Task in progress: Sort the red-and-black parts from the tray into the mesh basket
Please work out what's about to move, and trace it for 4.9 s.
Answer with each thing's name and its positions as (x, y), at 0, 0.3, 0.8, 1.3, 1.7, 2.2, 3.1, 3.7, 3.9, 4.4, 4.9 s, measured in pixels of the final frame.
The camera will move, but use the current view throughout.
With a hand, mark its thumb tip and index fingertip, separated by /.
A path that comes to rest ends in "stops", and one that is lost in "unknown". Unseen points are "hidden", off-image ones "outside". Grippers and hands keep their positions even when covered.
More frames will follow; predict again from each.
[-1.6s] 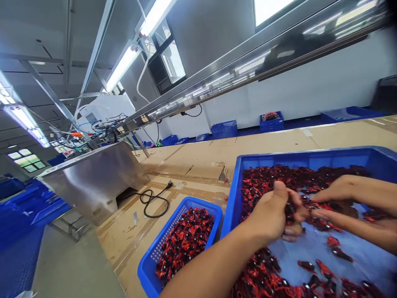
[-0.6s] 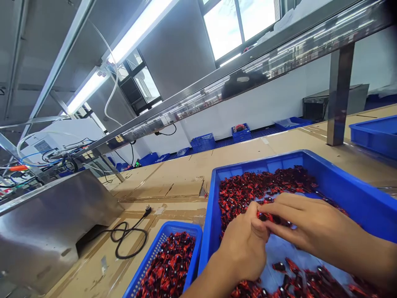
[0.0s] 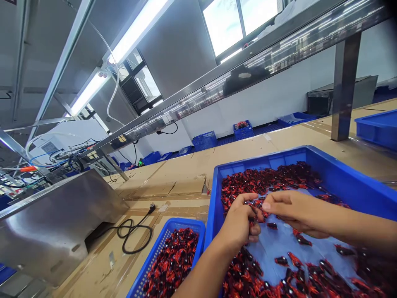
handful of red-and-black parts: (254, 215) (257, 213) (257, 220) (246, 207) (252, 216) (253, 213) (251, 218) (262, 217) (261, 216) (261, 220) (283, 260)
left hand: (255, 217)/(257, 197) (272, 217)/(249, 182) (265, 204)/(269, 203) (249, 194)/(253, 188) (246, 196)/(260, 215) (254, 204)/(265, 203) (234, 192)/(254, 198) (265, 218)/(274, 201) (265, 210)/(270, 200) (261, 212)/(269, 214) (279, 211)/(306, 259)
right hand: (259, 203)/(266, 213) (264, 211)/(254, 208) (268, 205)/(273, 202) (278, 186)/(279, 192) (272, 213)/(272, 207) (291, 174)/(286, 188) (263, 219)/(264, 211) (266, 207)/(276, 206) (268, 198)/(287, 201) (275, 229)/(302, 223) (271, 255)/(281, 236)

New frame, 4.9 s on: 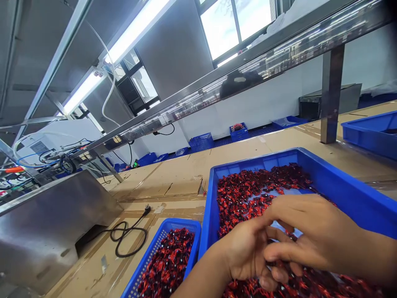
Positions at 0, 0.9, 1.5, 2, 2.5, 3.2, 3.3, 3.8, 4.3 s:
handful of red-and-black parts: (274, 257) (250, 225) (168, 262) hidden hidden hidden hidden hidden hidden
handful of red-and-black parts: hidden hidden hidden (269, 286) (269, 186) (272, 238) (270, 236) (268, 232) (267, 230)
left hand: (272, 210)/(296, 255) (262, 206)/(261, 227) (176, 249)/(177, 261) (240, 215)/(238, 222) (247, 213)/(288, 229) (270, 206)/(289, 229) (268, 205)/(285, 225) (260, 204)/(279, 231) (253, 205)/(275, 229)
right hand: (263, 251)/(273, 233) (266, 215)/(281, 218) outside outside (253, 190)/(254, 187) (264, 220)/(251, 227) (265, 215)/(251, 226) (266, 226)/(258, 225) (264, 215)/(251, 212)

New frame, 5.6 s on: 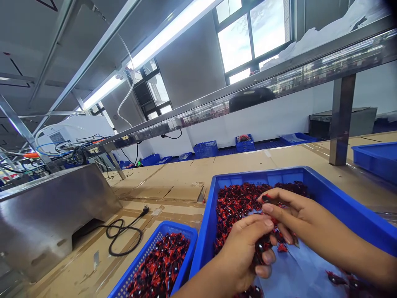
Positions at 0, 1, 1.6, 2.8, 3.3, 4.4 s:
handful of red-and-black parts: (263, 245) (253, 238) (256, 234) (255, 239) (253, 238) (261, 250)
left hand: (274, 219)/(272, 227) (269, 243)/(266, 237) (256, 201)/(269, 219) (256, 208)/(273, 228) (250, 208)/(262, 225) (246, 202)/(280, 250)
right hand: (260, 203)/(256, 197) (272, 252)/(271, 254) (259, 226)/(255, 218) (261, 207)/(267, 218) (263, 197)/(280, 222) (265, 228)/(256, 223)

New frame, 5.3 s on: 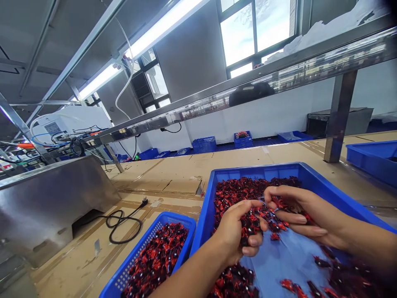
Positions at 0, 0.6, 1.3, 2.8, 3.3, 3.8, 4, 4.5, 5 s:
handful of red-and-black parts: (250, 226) (259, 233) (257, 237) hidden hidden (243, 228) (246, 230) (243, 223) (238, 218)
left hand: (250, 203)/(262, 205) (242, 196)/(262, 198) (227, 195)/(263, 201) unknown
right hand: (265, 189)/(268, 206) (255, 224)/(258, 227) (261, 231)/(254, 223) (175, 238)/(172, 246) unknown

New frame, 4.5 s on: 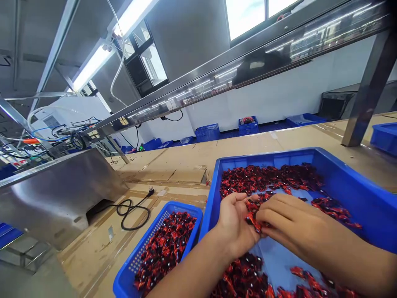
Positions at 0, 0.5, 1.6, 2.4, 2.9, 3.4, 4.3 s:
handful of red-and-black parts: (253, 215) (247, 209) (246, 208) (259, 215) (268, 233) (267, 238) (274, 233)
left hand: (245, 196)/(257, 198) (242, 192)/(251, 195) (250, 183)/(255, 196) (251, 184)/(266, 212) (245, 205)/(313, 248) (236, 229)/(262, 177) (244, 189)/(285, 204)
right hand: (263, 226)/(263, 232) (258, 226)/(252, 227) (272, 190)/(273, 198) (259, 226)/(270, 210) (263, 238)/(278, 228) (270, 250)/(258, 223) (271, 244)/(261, 239)

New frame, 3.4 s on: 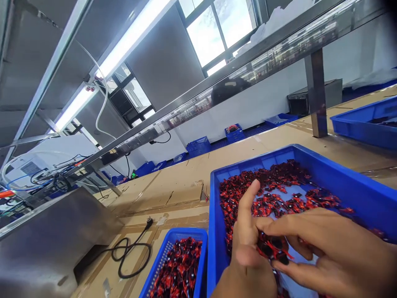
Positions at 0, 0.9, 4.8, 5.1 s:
handful of red-and-black parts: (269, 247) (277, 240) outside hidden
left hand: (234, 245)/(252, 184) (238, 199)/(281, 206) outside outside
right hand: (277, 259)/(258, 232) (277, 252)/(267, 249) unknown

